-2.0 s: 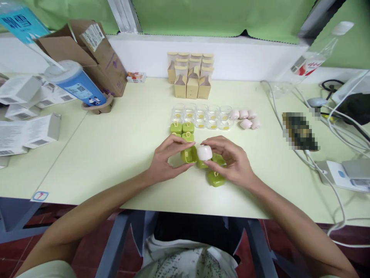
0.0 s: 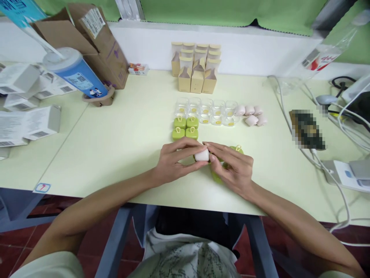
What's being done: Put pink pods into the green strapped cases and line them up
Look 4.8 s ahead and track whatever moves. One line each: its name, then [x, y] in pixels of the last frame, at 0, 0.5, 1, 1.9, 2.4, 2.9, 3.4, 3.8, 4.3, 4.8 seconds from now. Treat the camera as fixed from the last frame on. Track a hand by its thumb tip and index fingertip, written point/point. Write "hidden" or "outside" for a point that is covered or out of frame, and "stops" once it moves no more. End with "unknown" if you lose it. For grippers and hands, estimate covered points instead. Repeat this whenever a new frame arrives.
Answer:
left hand: [208, 163]/[210, 148] [208, 163]/[208, 148] [208, 166]/[207, 150] [207, 169]/[204, 150] [205, 166]/[202, 149] [208, 164]/[207, 148] [207, 163]/[207, 150] [210, 166]/[207, 155] [211, 169]/[210, 153] [206, 172]/[206, 146]
right hand: [211, 156]/[202, 146] [210, 156]/[202, 146] [211, 160]/[205, 146] [207, 165]/[205, 148] [206, 165]/[204, 146] [207, 163]/[203, 153] [208, 159]/[206, 151] [208, 159]/[208, 155] [210, 158]/[205, 149] [205, 169]/[204, 142]

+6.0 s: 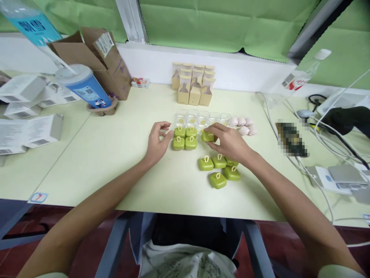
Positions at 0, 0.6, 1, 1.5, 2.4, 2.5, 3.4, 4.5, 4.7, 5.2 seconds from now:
green strapped case: [206, 164] [206, 164] [206, 164] [206, 164] [206, 164] [206, 164] [206, 164] [204, 164] [201, 159] [198, 156]
pink pod: [244, 130] [244, 130] [244, 130] [244, 130] [244, 130] [244, 130] [244, 130] [250, 121] [252, 119] [213, 155]
left hand: [173, 130]/[170, 125] [175, 132]/[174, 129] [175, 131]/[175, 129] [175, 131]/[175, 129] [176, 132]/[175, 130] [176, 132]/[175, 130] [176, 130]/[173, 129] [209, 171]/[217, 159] [206, 169]/[207, 151] [205, 169]/[204, 145]
right hand: [210, 141]/[204, 133] [205, 139]/[199, 130] [204, 138]/[199, 128] [203, 138]/[200, 134] [205, 139]/[199, 131] [205, 139]/[199, 131] [246, 126]/[250, 123] [247, 131]/[243, 125] [246, 121]/[243, 118] [216, 160]/[211, 148]

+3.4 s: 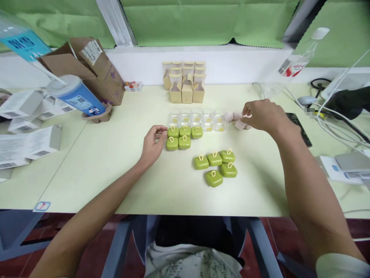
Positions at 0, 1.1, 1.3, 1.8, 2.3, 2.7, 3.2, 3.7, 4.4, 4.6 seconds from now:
green strapped case: [201, 162] [197, 163] [193, 158] [189, 156] [190, 162] [191, 163] [191, 162] [195, 159] [196, 161] [196, 158]
pink pod: [240, 124] [244, 115] [245, 112] [203, 153] [200, 160] [200, 161] [198, 158] stops
left hand: [168, 130]/[166, 129] [203, 170]/[208, 157] [199, 168]/[196, 150] [198, 169]/[192, 144] [202, 177]/[194, 150] [203, 177]/[196, 153] [203, 173]/[194, 154] [204, 168]/[198, 151] [203, 163]/[203, 153] [202, 165]/[202, 151]
right hand: [242, 120]/[245, 117] [243, 125]/[238, 119] [239, 115]/[236, 112] [207, 159]/[201, 146] [207, 162]/[196, 152] [204, 165]/[198, 155] [199, 171]/[194, 153] [201, 158]/[196, 147] [205, 157]/[193, 151] [204, 157]/[194, 146]

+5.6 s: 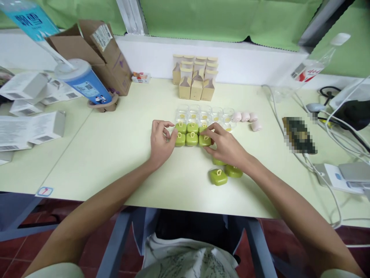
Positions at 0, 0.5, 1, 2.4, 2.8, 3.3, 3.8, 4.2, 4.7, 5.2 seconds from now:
green strapped case: [218, 177] [218, 177] [218, 177] [198, 153] [197, 155] [198, 162] [203, 154] [204, 157] [215, 145] [221, 131]
pink pod: [257, 126] [257, 126] hidden [211, 151] [207, 155] [205, 156] [202, 150] [204, 155] [209, 144] hidden
left hand: [175, 130]/[173, 127] [177, 129]/[175, 129] [183, 143]/[184, 139] [206, 168]/[201, 144] [207, 170]/[201, 148] [211, 175]/[201, 150] [206, 159]/[206, 146] [208, 161]/[209, 150] [203, 160]/[210, 152] [201, 162]/[201, 167]
right hand: [207, 146]/[200, 136] [205, 148]/[199, 140] [221, 135]/[220, 127] [212, 161]/[213, 144] [209, 162]/[206, 148] [205, 166]/[199, 147] [210, 157]/[203, 142] [212, 156]/[203, 147] [210, 152]/[212, 132] [223, 136]/[216, 127]

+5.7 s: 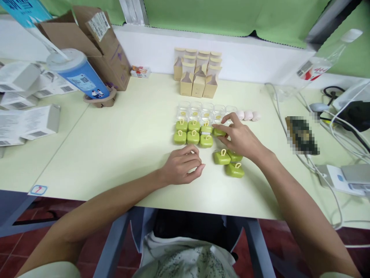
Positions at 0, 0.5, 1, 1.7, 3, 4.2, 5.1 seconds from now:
green strapped case: [222, 158] [222, 158] [224, 158] [207, 154] [205, 160] [210, 157] [208, 159]
pink pod: [256, 116] [256, 116] [257, 115] [271, 111] [211, 157] [205, 157] [207, 157]
left hand: [203, 164]/[200, 170] [203, 165]/[201, 170] [208, 171]/[221, 168] [207, 163]/[208, 148] [208, 166]/[210, 152] [213, 171]/[212, 148] [212, 164]/[212, 151]
right hand: [220, 136]/[213, 128] [218, 135]/[214, 124] [249, 122]/[256, 105] [268, 115]/[273, 103] [211, 169]/[212, 155] [208, 164]/[203, 148] [216, 158]/[207, 145]

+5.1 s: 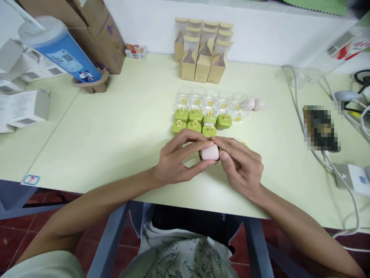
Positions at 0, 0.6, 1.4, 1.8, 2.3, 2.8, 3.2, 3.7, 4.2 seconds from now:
green strapped case: [210, 154] [228, 140] [224, 134] [224, 133] [224, 133] [224, 133] hidden hidden hidden
pink pod: [209, 152] [218, 138] hidden hidden hidden hidden hidden hidden hidden
green strapped case: [238, 168] [238, 168] [238, 168] [238, 168] [237, 165] [216, 150] [201, 136] [200, 144] [201, 141]
pink pod: [259, 104] [259, 104] [259, 104] [259, 104] [259, 104] [301, 97] [227, 134] [214, 145] [214, 142]
left hand: [214, 161]/[215, 146] [210, 168]/[221, 150] [205, 160]/[204, 164] [205, 160]/[203, 164] [230, 188]/[241, 190] [217, 165]/[233, 147] [207, 147]/[206, 119] [214, 159]/[213, 132] [214, 159]/[211, 131]
right hand: [220, 154]/[209, 138] [218, 150]/[230, 122] [222, 140]/[218, 129] [227, 135]/[230, 118] [255, 117]/[265, 93] [253, 113]/[261, 87] [226, 146]/[231, 127] [217, 151]/[218, 137] [217, 150]/[216, 135]

